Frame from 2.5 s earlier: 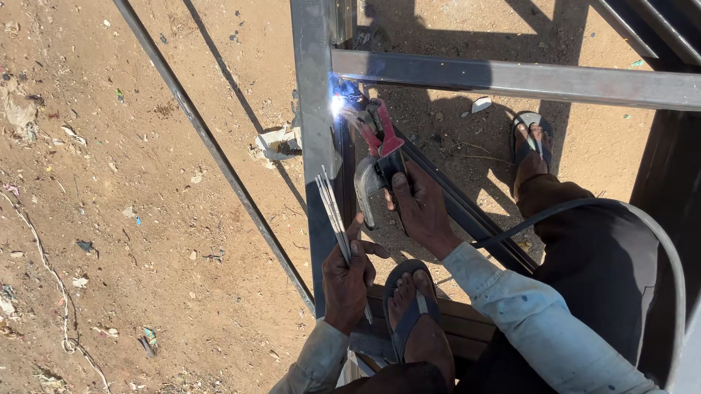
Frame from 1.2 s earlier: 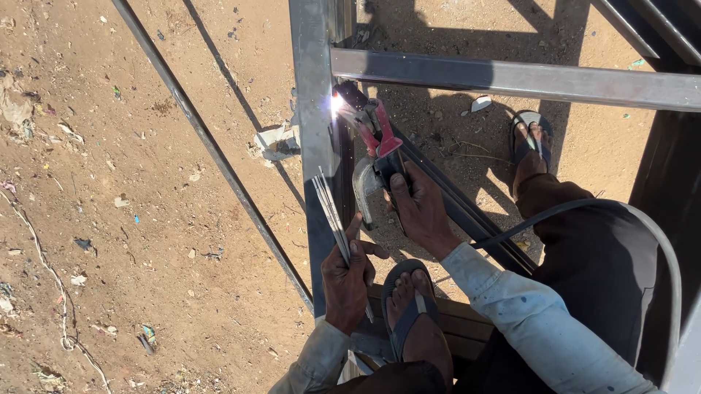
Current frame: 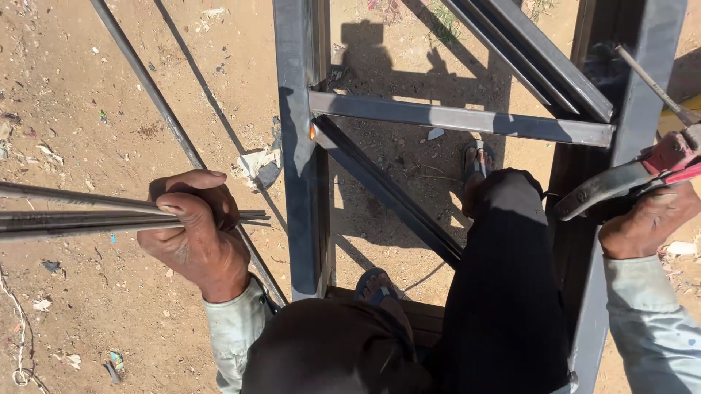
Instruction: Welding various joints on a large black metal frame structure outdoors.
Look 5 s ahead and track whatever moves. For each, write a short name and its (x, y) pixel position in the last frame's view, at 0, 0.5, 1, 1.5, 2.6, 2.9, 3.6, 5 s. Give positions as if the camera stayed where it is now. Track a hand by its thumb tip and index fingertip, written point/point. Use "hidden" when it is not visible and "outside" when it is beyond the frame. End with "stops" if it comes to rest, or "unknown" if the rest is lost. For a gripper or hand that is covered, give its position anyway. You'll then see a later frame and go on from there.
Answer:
red and black electrode holder: (655, 170) (696, 226) (603, 217) (574, 207) (567, 195) (601, 196) stops
bundle of welding rods: (121, 217) (374, 181) (423, 225) (423, 241) (530, 229) (500, 218) (504, 221) (483, 216)
left hand: (157, 195)/(214, 186) (400, 208)/(409, 218) (433, 262)/(429, 272) (439, 282)/(430, 297) (549, 243)/(566, 237) (527, 211)/(536, 204) (534, 203)/(537, 207) (496, 191)/(515, 196)
right hand: (657, 203)/(631, 170) (694, 249)/(655, 231) (598, 246)/(612, 229) (573, 243)/(596, 218) (559, 240)/(591, 214) (584, 227)/(618, 209) (589, 224)/(621, 205) (588, 233)/(595, 218)

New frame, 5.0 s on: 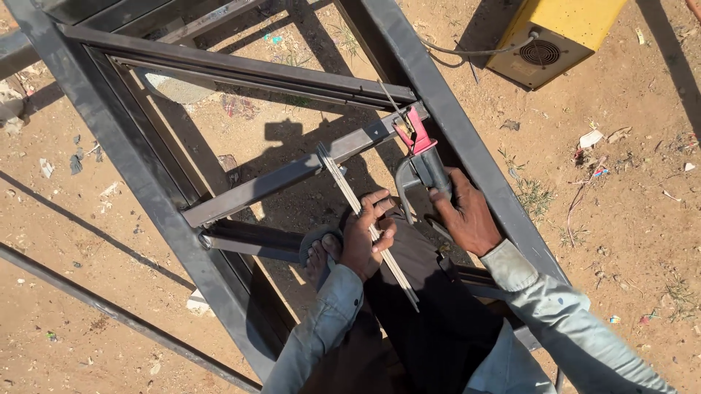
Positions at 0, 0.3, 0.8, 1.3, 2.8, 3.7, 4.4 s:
red and black electrode holder: (424, 156) (423, 174) (437, 168) stops
bundle of welding rods: (367, 224) (378, 234) (388, 234) (389, 234) stops
left hand: (358, 201)/(384, 193) (381, 211)/(400, 202) (398, 212)/(407, 201) (398, 210)/(406, 202) stops
right hand: (433, 191)/(440, 175) (439, 218)/(444, 175) (449, 214)/(458, 168) stops

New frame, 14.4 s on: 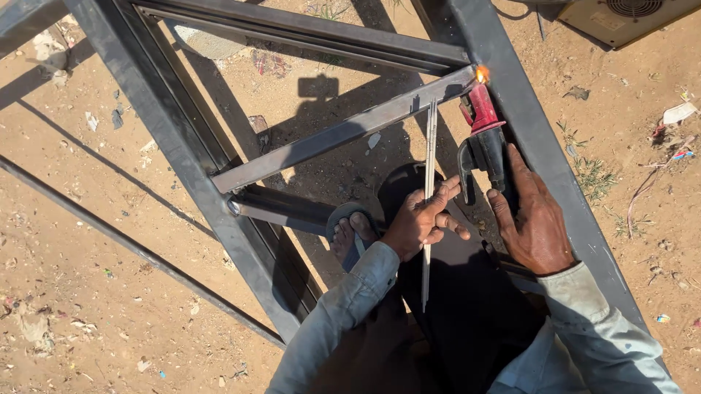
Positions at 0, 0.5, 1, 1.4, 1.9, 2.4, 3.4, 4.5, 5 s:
red and black electrode holder: (489, 140) (457, 130) (464, 107) (471, 102) (469, 100) (468, 98) (470, 97) stops
bundle of welding rods: (428, 204) (408, 208) stops
left hand: (443, 188)/(456, 179) (415, 183)/(436, 173) (411, 180)/(429, 164) (411, 180)/(428, 165) (413, 179)/(429, 164) (415, 178)/(428, 164) (416, 177)/(431, 163) (415, 176)/(432, 163) (405, 177)/(426, 164)
right hand: (492, 195)/(515, 145) (467, 209)/(462, 159) (467, 184)/(460, 140) (469, 176)/(467, 133) (466, 174)/(463, 131) (467, 171)/(465, 127) (466, 169)/(464, 128) (466, 165)/(469, 126) (457, 167)/(465, 123)

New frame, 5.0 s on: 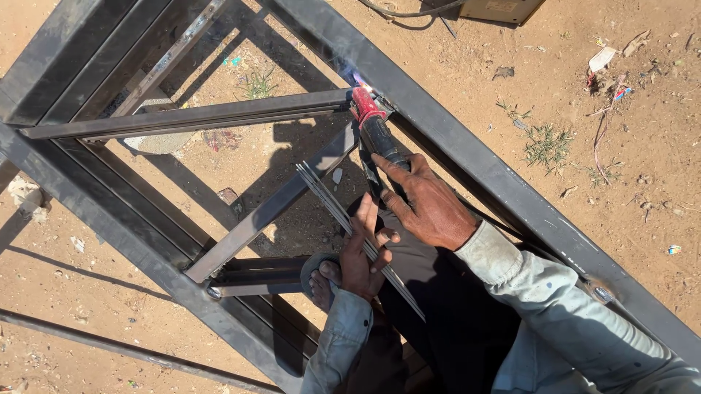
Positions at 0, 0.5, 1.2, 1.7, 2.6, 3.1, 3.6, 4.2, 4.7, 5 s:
red and black electrode holder: (375, 129) (375, 129) (373, 130) (375, 129) (368, 130) (378, 129) (395, 119) (382, 97) (378, 132) (385, 129)
right hand: (383, 196)/(378, 154) (383, 201)/(376, 152) (389, 216)/(376, 157) (389, 211)/(379, 155) (388, 223)/(372, 159) (387, 220)/(381, 157) (427, 201)/(412, 138) (425, 194)/(393, 137) (398, 208)/(380, 162) (399, 204)/(386, 157)

